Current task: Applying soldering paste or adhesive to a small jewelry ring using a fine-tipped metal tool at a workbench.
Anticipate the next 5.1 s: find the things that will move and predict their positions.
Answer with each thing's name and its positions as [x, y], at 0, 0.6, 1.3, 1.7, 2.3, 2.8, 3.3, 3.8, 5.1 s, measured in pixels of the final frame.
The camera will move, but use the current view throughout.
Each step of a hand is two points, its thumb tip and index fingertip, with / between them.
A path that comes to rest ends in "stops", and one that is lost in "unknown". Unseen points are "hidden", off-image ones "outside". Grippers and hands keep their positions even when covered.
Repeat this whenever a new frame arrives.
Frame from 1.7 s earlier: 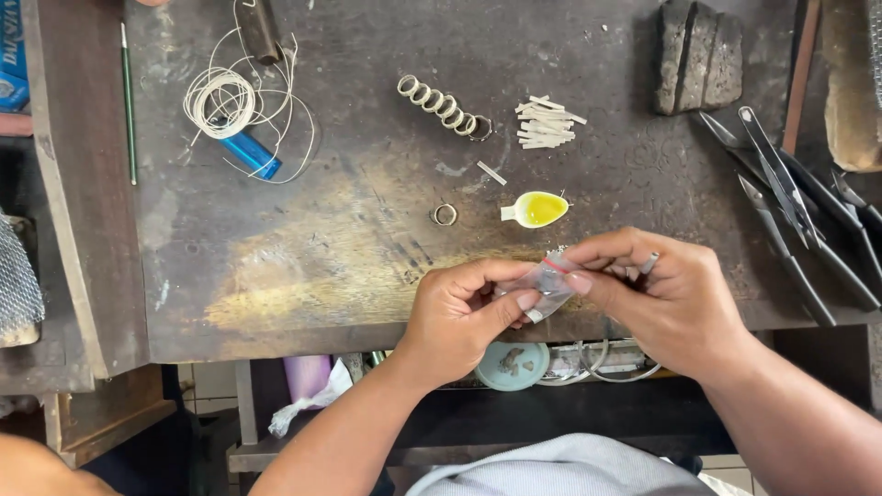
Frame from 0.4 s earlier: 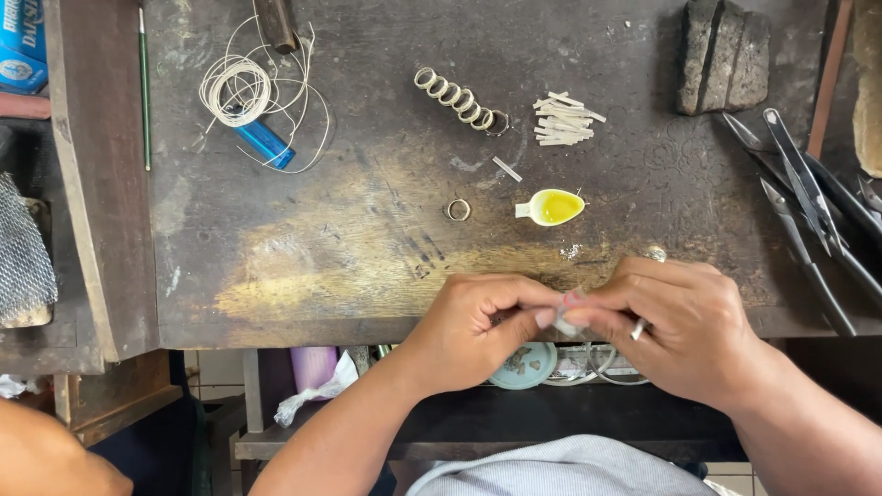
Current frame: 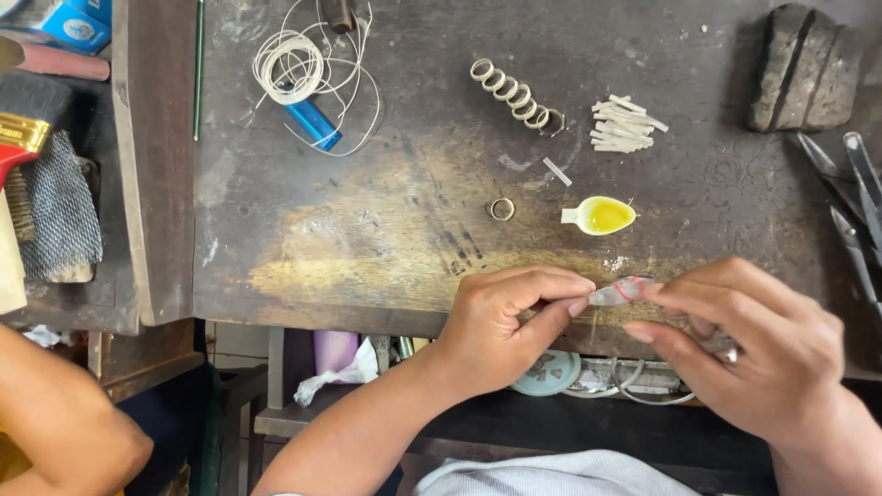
small clear zip bag with red stripe: [616, 292] [611, 317] [557, 325] [565, 317] [578, 334] [597, 333] [587, 288] [585, 270] [593, 274]
thin brown brush with silver end: [725, 349] [709, 355] [670, 380] [666, 385] [639, 382] [659, 374] [691, 306] [705, 279] [686, 299]
left hand: [583, 305]/[590, 292] [586, 336]/[591, 322] [599, 365]/[609, 326] [600, 323]/[609, 278] [597, 367]/[624, 293] [625, 358]/[620, 308] [571, 301]/[580, 294] [569, 287]/[576, 279] [579, 281]/[585, 277]
right hand: [629, 326]/[648, 297] [636, 325]/[635, 321] [614, 350]/[594, 327] [609, 338]/[600, 328] [617, 349]/[584, 351] [605, 363]/[594, 341] [633, 303]/[618, 284] [659, 260]/[645, 248] [675, 274]/[632, 255]

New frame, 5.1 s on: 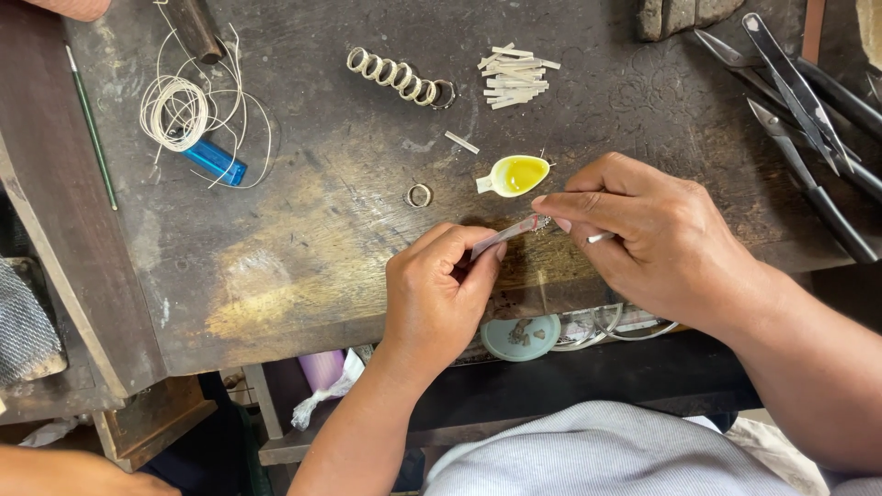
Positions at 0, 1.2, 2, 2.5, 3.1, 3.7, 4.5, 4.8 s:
small clear zip bag with red stripe: [507, 236] [507, 233] [506, 228] [503, 234] [502, 230] [490, 239] [516, 257] [532, 271]
thin brown brush with silver end: [601, 237] [606, 243] [620, 239] [607, 247] [638, 228] [674, 322] [654, 359] [664, 322]
left hand: [497, 246]/[500, 240] [497, 248]/[501, 245] [492, 252]/[497, 246] [494, 249]/[498, 246] [486, 254]/[487, 247] [490, 279]/[506, 260] [518, 290]/[518, 266] [540, 307]/[539, 276]
right hand: [587, 213]/[537, 206] [580, 220]/[540, 211] [573, 223]/[544, 211] [567, 221]/[536, 211] [582, 202]/[560, 193] [574, 268]/[561, 247] [561, 315]/[552, 274] [559, 293]/[555, 283]

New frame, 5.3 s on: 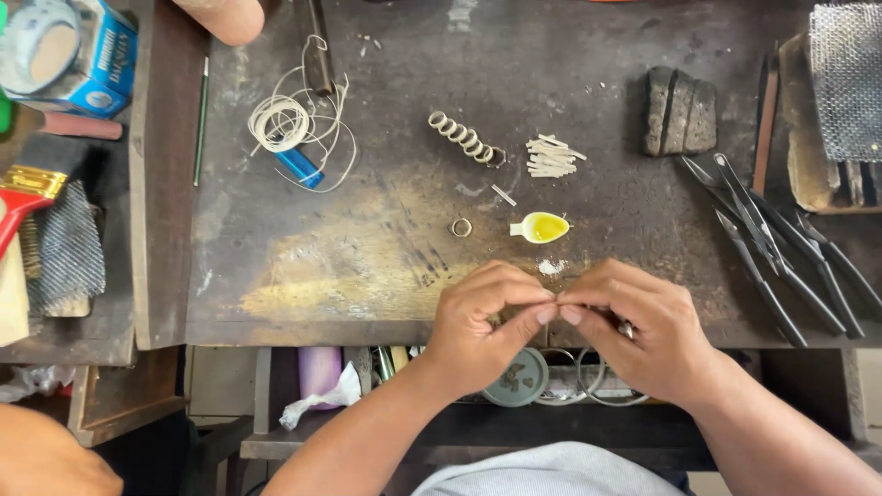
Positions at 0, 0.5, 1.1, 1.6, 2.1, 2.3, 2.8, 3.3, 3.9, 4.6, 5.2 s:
small clear zip bag with red stripe: [557, 299] [553, 312] [655, 179] [662, 160] stops
small silver ring: [460, 227] [460, 227] [460, 227] [460, 227] [463, 227] [460, 225] [514, 268] stops
thin brown brush with silver end: [626, 328] [632, 330] [732, 198] [680, 226] [656, 232] [660, 220] [621, 212] [618, 211] [615, 213] [606, 238] [583, 252]
left hand: [557, 314]/[554, 306] [543, 310]/[540, 310] [459, 231]/[461, 237] [433, 219]/[437, 218] [458, 224]/[452, 237] [456, 224]/[455, 235] [509, 261]/[512, 252] stops
right hand: [563, 312]/[560, 302] [577, 309]/[570, 303] [692, 171]/[690, 161] [660, 222]/[657, 197] [642, 231]/[627, 203] [650, 220]/[625, 211] [606, 225]/[605, 203] [605, 210]/[608, 209] [605, 210]/[607, 210] [600, 238]/[600, 237] [581, 251]/[578, 249]

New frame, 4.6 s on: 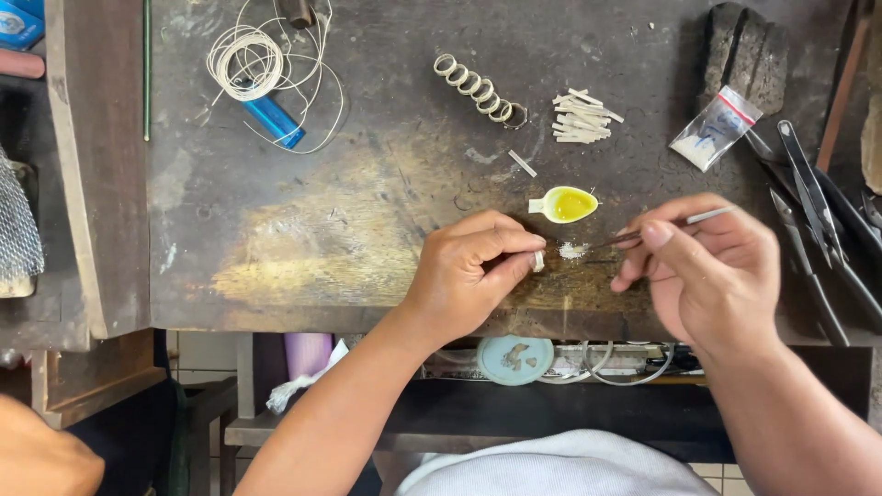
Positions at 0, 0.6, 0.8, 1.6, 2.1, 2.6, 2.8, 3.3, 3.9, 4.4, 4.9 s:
thin brown brush with silver end: [653, 230] [621, 244] [623, 244] [635, 239] [651, 221] [649, 221] [648, 222] [650, 221] [625, 243] stops
right hand: [646, 230]/[646, 228] [620, 243]/[615, 240] [621, 242]/[616, 240] [638, 236]/[633, 232] [643, 216]/[643, 218] [642, 214]/[640, 217] [641, 214]/[640, 217] [643, 213]/[641, 215] [640, 235]/[630, 241] [629, 243]/[624, 244] [625, 245]/[619, 241]

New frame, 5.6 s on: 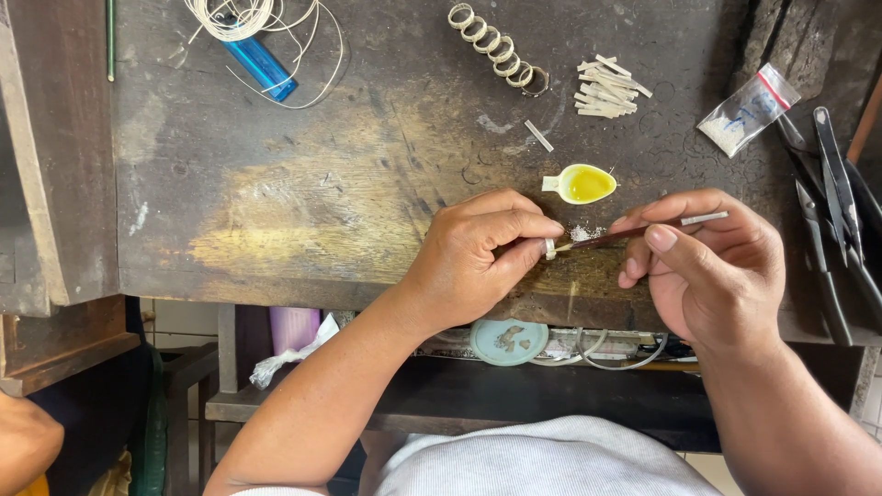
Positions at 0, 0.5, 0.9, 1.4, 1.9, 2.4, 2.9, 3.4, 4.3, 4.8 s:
small silver ring: [549, 248] [550, 249] [548, 246] [560, 228] [561, 228] [561, 227] [560, 228] [560, 229] [558, 224] [554, 226]
thin brown brush with silver end: [641, 231] [641, 232] [652, 231] [658, 223] [656, 222] [656, 224] [655, 225] [659, 221] [676, 201] [679, 217]
right hand: [652, 235]/[644, 222] [652, 233]/[644, 222] [666, 231]/[656, 223] [670, 225]/[662, 216] [664, 223]/[657, 216] [663, 223]/[659, 219] [661, 225]/[656, 218] [668, 222]/[663, 218] [673, 192]/[671, 198] [687, 211]/[680, 210]

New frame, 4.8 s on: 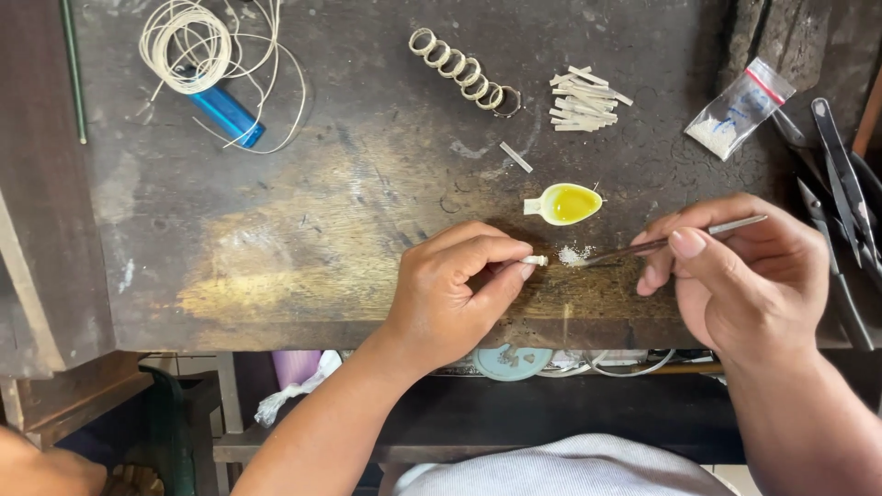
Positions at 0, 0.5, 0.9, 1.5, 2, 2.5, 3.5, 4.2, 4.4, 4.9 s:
thin brown brush with silver end: [667, 241] [635, 249] [637, 247] [636, 250] [659, 244] [636, 250] [639, 247] [633, 248] [638, 249] [659, 237]
left hand: [530, 263]/[530, 254] [528, 263]/[530, 256] [528, 263]/[530, 257] [528, 263]/[530, 257] [533, 269]/[532, 264] [538, 273]/[534, 271] [537, 273]/[530, 271] [540, 274]/[530, 279] [540, 274]/[532, 277] [532, 268]/[532, 263]
right hand: [675, 236]/[669, 233] [645, 253]/[637, 238] [646, 251]/[637, 239] [646, 253]/[639, 239] [668, 248]/[659, 240] [649, 249]/[639, 242] [657, 247]/[645, 240] [648, 248]/[636, 241] [655, 249]/[643, 241] [677, 237]/[668, 235]

